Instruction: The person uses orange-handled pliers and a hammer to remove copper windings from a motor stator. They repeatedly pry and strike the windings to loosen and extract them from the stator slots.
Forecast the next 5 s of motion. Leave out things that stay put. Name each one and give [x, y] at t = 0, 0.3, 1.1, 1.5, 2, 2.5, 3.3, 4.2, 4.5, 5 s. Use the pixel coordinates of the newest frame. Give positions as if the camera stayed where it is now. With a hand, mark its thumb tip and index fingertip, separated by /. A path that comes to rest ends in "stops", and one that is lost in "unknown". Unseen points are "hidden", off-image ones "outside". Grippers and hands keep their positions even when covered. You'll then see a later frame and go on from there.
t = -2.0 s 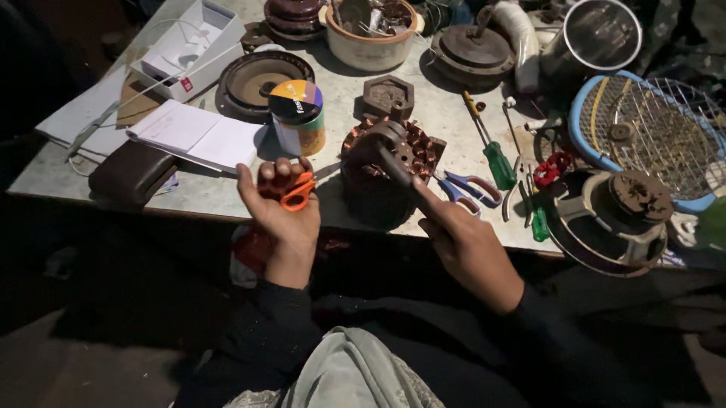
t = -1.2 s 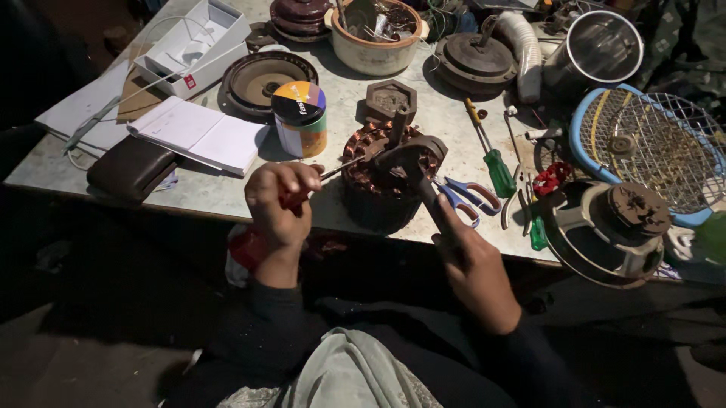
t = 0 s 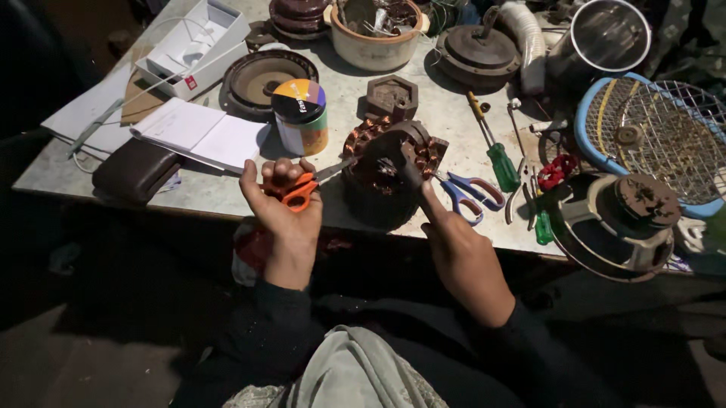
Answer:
orange-handled scissors: [306, 185] [309, 182] [308, 179] [316, 185] [277, 190] [281, 186] [300, 180] [307, 187] [303, 185] [378, 229]
claw hammer: [417, 181] [425, 182] [410, 172] [411, 178] [421, 192] [476, 160] [484, 181] stops
left hand: [245, 159]/[267, 177] [249, 166]/[276, 181] [264, 164]/[287, 175] [273, 198]/[292, 209] [212, 180]/[235, 190] [253, 182]/[244, 172] [281, 187]/[277, 176] [289, 188]/[283, 189] [279, 192]/[273, 196] [389, 274]/[369, 263]
right hand: [427, 230]/[425, 183] [434, 231]/[435, 178] [430, 227]/[418, 173] [423, 228]/[419, 176] [425, 233]/[430, 185] [486, 192]/[490, 152] [377, 195]/[369, 168] [407, 206]/[404, 184] [422, 203]/[417, 185] [401, 283]/[399, 218]

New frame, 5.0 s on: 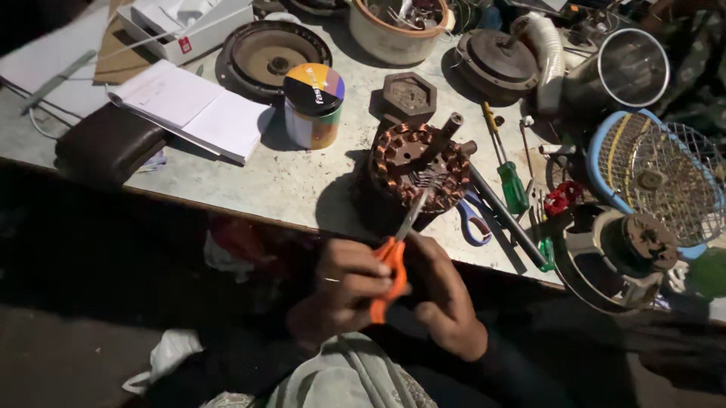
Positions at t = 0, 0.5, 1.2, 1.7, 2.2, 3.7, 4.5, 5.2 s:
orange-handled scissors: [396, 249] [441, 248] [416, 270] [431, 268] [427, 261] [449, 258] [428, 265] [406, 262]
left hand: [402, 297]/[386, 287] [403, 218]/[384, 152] [429, 148]/[423, 123] [431, 143]/[421, 118] [434, 147]/[420, 122] [429, 146]/[387, 101] [429, 309]/[415, 275] [386, 287]/[379, 291]
right hand: [413, 307]/[416, 238] [438, 281]/[444, 229] [429, 301]/[419, 252] [449, 292]/[426, 245] [442, 285]/[427, 240] [449, 284]/[465, 245] [429, 283]/[424, 267] [423, 285]/[417, 269]

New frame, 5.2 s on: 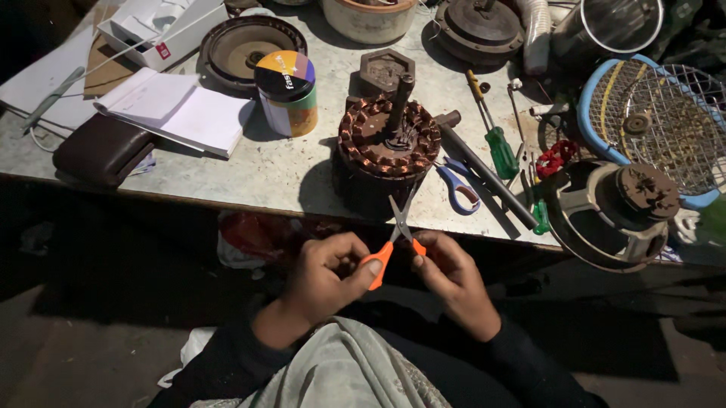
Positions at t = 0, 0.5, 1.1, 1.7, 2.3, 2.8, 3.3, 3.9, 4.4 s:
orange-handled scissors: [397, 238] [416, 223] [420, 216] [417, 216] [412, 212] [402, 215] [400, 209] [383, 215] [361, 211]
left hand: [375, 263]/[369, 268] [395, 246]/[398, 254] [405, 242]/[422, 254] [397, 239]/[412, 260] [394, 237]/[411, 248] [374, 231]/[380, 254] [376, 229]/[380, 214] [373, 217]/[371, 188] [351, 208]/[353, 193]
right hand: [418, 261]/[413, 246] [439, 247]/[443, 222] [442, 236]/[441, 209] [429, 239]/[435, 221] [413, 231]/[427, 228] [419, 230]/[426, 216] [412, 236]/[418, 205] [425, 190]/[428, 141] [405, 191]/[415, 154]

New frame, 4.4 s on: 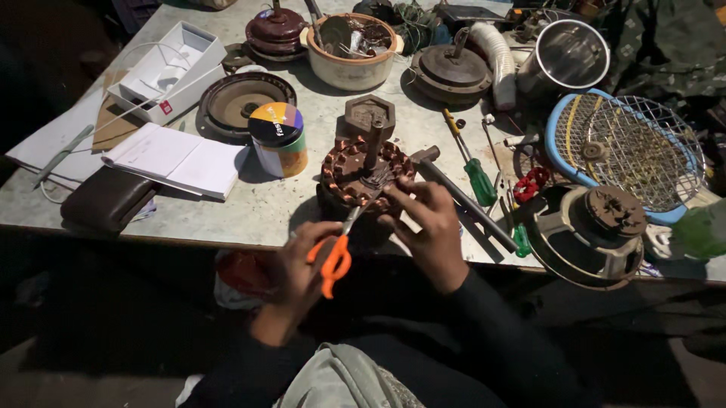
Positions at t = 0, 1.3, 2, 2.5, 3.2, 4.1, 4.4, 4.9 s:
orange-handled scissors: [343, 240] [312, 236] [305, 228] [303, 221] [302, 224] [304, 215] stops
left hand: [334, 238]/[334, 224] [309, 241]/[310, 225] [308, 234]/[321, 205] [289, 224]/[318, 207] [277, 239]/[279, 208] [273, 221]/[281, 213] [270, 210]/[278, 203] [271, 228]/[285, 206]
right hand: [382, 219]/[386, 186] [369, 224]/[365, 198] [370, 223]/[369, 198] stops

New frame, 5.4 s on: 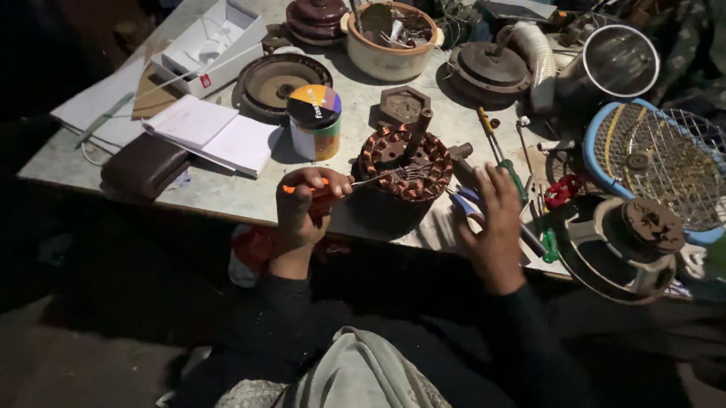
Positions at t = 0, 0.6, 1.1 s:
claw hammer: [479, 185] [502, 175] [482, 200]
right hand: [458, 223]/[477, 172] [515, 210]/[523, 178] [488, 259]/[507, 199]

